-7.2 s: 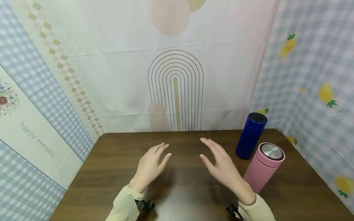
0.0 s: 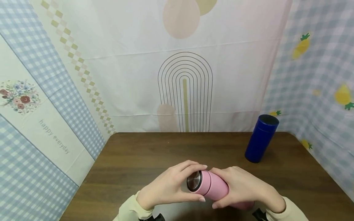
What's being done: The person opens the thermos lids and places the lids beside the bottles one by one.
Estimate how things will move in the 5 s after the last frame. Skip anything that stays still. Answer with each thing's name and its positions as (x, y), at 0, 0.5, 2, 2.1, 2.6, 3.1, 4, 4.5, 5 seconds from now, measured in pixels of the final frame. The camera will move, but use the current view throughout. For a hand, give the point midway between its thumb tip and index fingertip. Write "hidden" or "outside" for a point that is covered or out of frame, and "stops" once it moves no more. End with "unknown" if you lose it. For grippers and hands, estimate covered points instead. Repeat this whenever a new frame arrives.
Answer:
pink thermos bottle: (221, 190) (220, 188) (212, 187) (212, 188) (215, 191) (214, 191) (209, 188) stops
pink thermos lid: (199, 182) (197, 178) (189, 180) (188, 182) (191, 185) (189, 185) (186, 180) stops
left hand: (206, 183) (205, 179) (193, 179) (195, 180) (191, 182) (191, 185) (184, 185) (189, 183) (187, 185)
right hand: (211, 192) (211, 191) (206, 187) (206, 188) (207, 191) (206, 192) (202, 188) stops

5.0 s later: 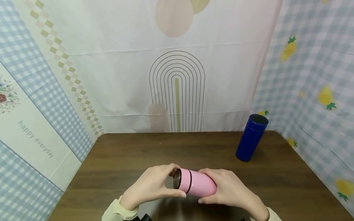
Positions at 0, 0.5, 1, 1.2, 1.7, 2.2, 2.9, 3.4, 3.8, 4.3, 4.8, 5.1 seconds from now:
left hand: (183, 183) (186, 179) (184, 179) (183, 179) (184, 175) (185, 179) (185, 181) (185, 183) (183, 183) (187, 182) (184, 182) (183, 183)

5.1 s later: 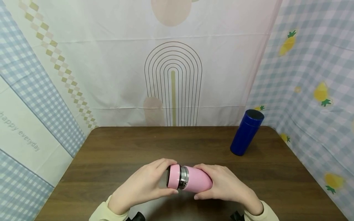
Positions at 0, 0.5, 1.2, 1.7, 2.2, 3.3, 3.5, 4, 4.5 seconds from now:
pink thermos bottle: (201, 180) (198, 183) (205, 177) (215, 171) (223, 166) (282, 149) (286, 145) (287, 143) (283, 149)
pink thermos lid: (173, 177) (170, 180) (154, 157) (127, 147) (124, 151) (123, 154) stops
left hand: (178, 179) (174, 184) (158, 159) (130, 146) (125, 150) (125, 150) (139, 147) (190, 189) (197, 212)
right hand: (194, 183) (192, 185) (198, 179) (206, 170) (214, 164) (279, 137) (284, 134) (288, 133) (285, 139)

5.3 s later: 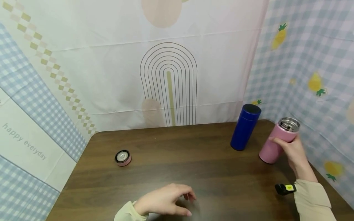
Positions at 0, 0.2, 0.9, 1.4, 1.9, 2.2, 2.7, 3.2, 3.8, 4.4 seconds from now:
blue thermos bottle: (245, 127) (245, 127) (245, 127) (245, 127) (245, 128) (245, 128) (246, 123) (230, 138) (212, 166) (206, 178)
left hand: (194, 206) (195, 200) (188, 177) (186, 174) (184, 171) (182, 170) (181, 168) (176, 162) (179, 162) (185, 172)
right hand: (278, 132) (279, 132) (287, 124) (251, 126) (246, 128) (245, 128) (245, 124) (230, 140) (215, 166) (210, 178)

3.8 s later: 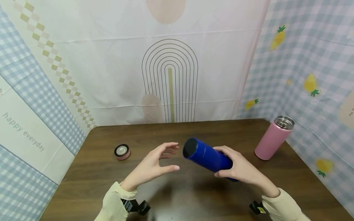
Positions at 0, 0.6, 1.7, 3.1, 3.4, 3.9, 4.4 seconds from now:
blue thermos bottle: (212, 160) (206, 171) (203, 170) (205, 175) (204, 175) (206, 175) (203, 177)
left hand: (180, 155) (185, 165) (183, 167) (185, 174) (184, 175) (185, 172) (183, 176)
right hand: (213, 161) (209, 172) (207, 171) (209, 176) (209, 176) (210, 176) (207, 178)

